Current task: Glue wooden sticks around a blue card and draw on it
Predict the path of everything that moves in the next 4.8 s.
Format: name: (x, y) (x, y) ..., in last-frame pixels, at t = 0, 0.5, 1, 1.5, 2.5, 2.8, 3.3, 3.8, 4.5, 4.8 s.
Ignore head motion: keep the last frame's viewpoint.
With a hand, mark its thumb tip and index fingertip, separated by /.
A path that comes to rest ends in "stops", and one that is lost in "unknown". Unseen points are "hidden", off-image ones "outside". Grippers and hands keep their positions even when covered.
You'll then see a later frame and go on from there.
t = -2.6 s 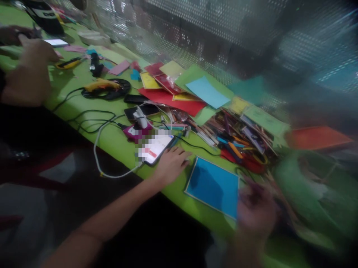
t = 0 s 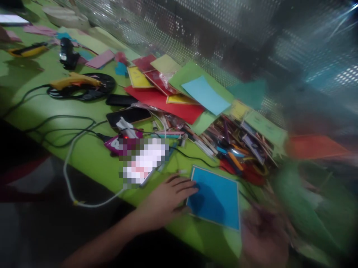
pink pen: (260, 219) (259, 216) (258, 213) (256, 205) (230, 197) (236, 200) (227, 203) (224, 202) stops
left hand: (190, 210)/(199, 191) (191, 211)/(199, 195) (190, 212)/(199, 195) (189, 212)/(196, 204) (191, 220)/(199, 212) stops

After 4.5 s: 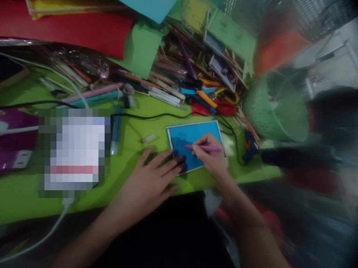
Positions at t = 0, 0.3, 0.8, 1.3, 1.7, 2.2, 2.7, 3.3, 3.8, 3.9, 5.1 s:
pink pen: (203, 148) (203, 149) (208, 147) (211, 147) (205, 150) (204, 151) (209, 149) stops
right hand: (193, 145)/(197, 148) (193, 146)/(197, 149) (198, 144)/(202, 146) (201, 143)/(205, 146) (196, 148)/(200, 150) (194, 149)/(198, 151) (200, 146)/(203, 149) (202, 143)/(205, 146) stops

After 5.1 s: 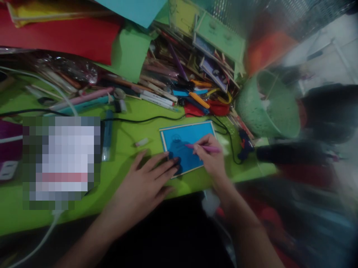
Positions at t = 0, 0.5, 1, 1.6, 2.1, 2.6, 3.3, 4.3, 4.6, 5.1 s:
pink pen: (203, 147) (205, 147) (197, 151) (197, 150) (196, 151) (197, 153) (196, 150) (206, 148) stops
right hand: (194, 145)/(198, 147) (196, 146)/(199, 142) (188, 149)/(193, 150) (188, 149)/(192, 150) (186, 151)/(190, 151) (188, 151)/(192, 152) (188, 148)/(192, 149) (198, 144)/(202, 147) stops

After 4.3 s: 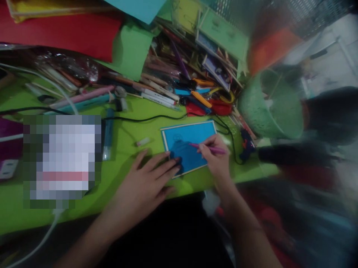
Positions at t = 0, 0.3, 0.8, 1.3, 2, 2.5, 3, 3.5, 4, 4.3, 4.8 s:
pink pen: (208, 148) (207, 148) (208, 149) (208, 150) (208, 149) (209, 150) (202, 144) stops
right hand: (200, 144)/(204, 147) (199, 145)/(202, 147) (199, 145)/(203, 147) (201, 146)/(204, 150) (200, 144)/(204, 148) (200, 145)/(204, 149) (190, 141)/(198, 143) stops

